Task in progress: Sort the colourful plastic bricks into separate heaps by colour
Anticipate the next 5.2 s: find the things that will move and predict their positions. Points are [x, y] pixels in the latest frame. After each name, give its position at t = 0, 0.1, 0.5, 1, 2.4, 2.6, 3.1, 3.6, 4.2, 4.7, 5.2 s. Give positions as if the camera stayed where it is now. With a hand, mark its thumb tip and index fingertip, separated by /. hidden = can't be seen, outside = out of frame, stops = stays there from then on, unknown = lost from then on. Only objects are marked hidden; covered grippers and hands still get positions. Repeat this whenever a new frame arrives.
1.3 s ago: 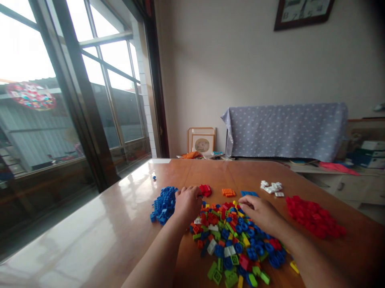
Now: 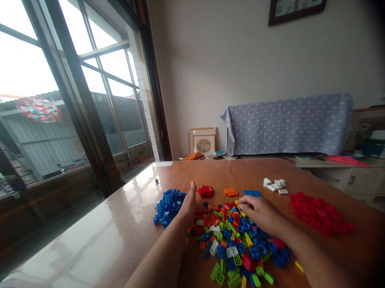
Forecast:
left hand: [193, 185]/[195, 184] [193, 185]/[196, 185] [186, 183]/[191, 185] [179, 182]/[185, 185] [234, 222]/[234, 220] [234, 225]/[233, 221] [190, 204]/[191, 200] [199, 193]/[198, 195] [204, 189]/[206, 193] [201, 188]/[199, 192] [191, 181]/[197, 191]
right hand: [242, 205]/[238, 206] [242, 206]/[238, 206] [241, 206]/[238, 207] [242, 205]/[239, 207] [246, 220]/[245, 220] [245, 219]/[244, 220] [243, 210]/[243, 212] [244, 207]/[243, 210] stops

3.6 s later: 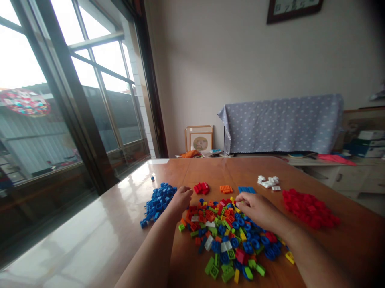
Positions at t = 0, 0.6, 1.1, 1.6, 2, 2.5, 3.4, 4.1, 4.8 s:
left hand: [195, 190]/[194, 192] [200, 186]/[202, 190] [197, 185]/[195, 189] [187, 178]/[193, 188] [185, 179]/[188, 187] [190, 181]/[192, 186] [218, 213]/[217, 212] [195, 192]/[196, 194] [200, 189]/[196, 192]

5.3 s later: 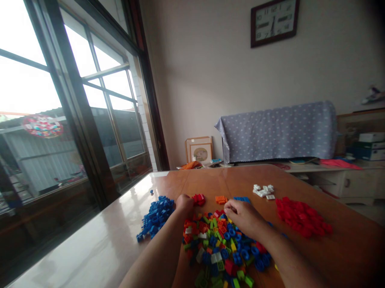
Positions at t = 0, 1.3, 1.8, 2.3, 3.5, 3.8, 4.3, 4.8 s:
left hand: [195, 202]/[193, 203] [200, 203]/[200, 202] [187, 206]/[189, 202] unknown
right hand: [227, 210]/[227, 215] [228, 209]/[227, 213] [230, 210]/[227, 213] [237, 203]/[235, 206] [235, 204]/[238, 211] [222, 211]/[221, 216] [216, 214]/[216, 215] [220, 210]/[221, 212]

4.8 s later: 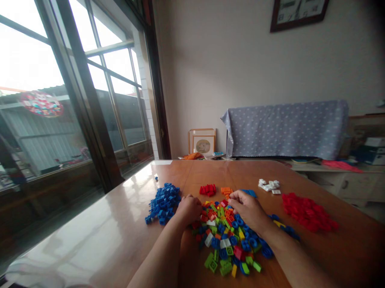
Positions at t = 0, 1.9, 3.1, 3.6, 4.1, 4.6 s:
small orange brick: [228, 197] hidden [226, 189] [226, 189] hidden hidden
left hand: [200, 208]/[202, 209] [203, 199]/[203, 195] [202, 191]/[200, 190] [199, 192]/[199, 191] [203, 205]/[206, 201] [203, 210]/[206, 207]

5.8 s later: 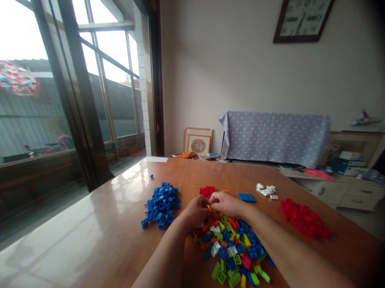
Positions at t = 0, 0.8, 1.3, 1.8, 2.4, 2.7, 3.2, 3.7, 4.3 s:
small orange brick: hidden hidden hidden hidden [221, 200] [223, 204] [225, 205] [228, 203] [229, 206]
left hand: [209, 214]/[210, 206] [207, 214]/[208, 204] [206, 216]/[208, 207] [206, 213]/[208, 206] [221, 199]/[216, 192] [224, 199]/[218, 193] [227, 199]/[219, 193] [230, 205]/[225, 197] [233, 217]/[229, 200]
right hand: [214, 208]/[212, 207] [224, 207]/[224, 211] [228, 206]/[229, 212] [226, 209]/[226, 215] [222, 207]/[219, 205] [223, 208]/[223, 211] [223, 209]/[222, 210] [226, 209]/[225, 210] [229, 211]/[231, 213]

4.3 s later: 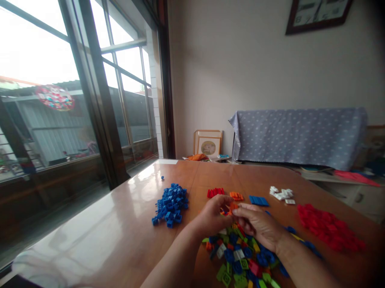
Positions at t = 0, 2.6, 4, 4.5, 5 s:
small orange brick: [234, 207] hidden hidden [239, 196] [239, 196]
small orange brick: hidden hidden [227, 196] [243, 196] [242, 196]
left hand: [238, 219]/[234, 202] [218, 205]/[218, 200] [228, 208]/[227, 196] [221, 201]/[221, 197] [216, 199]/[217, 196]

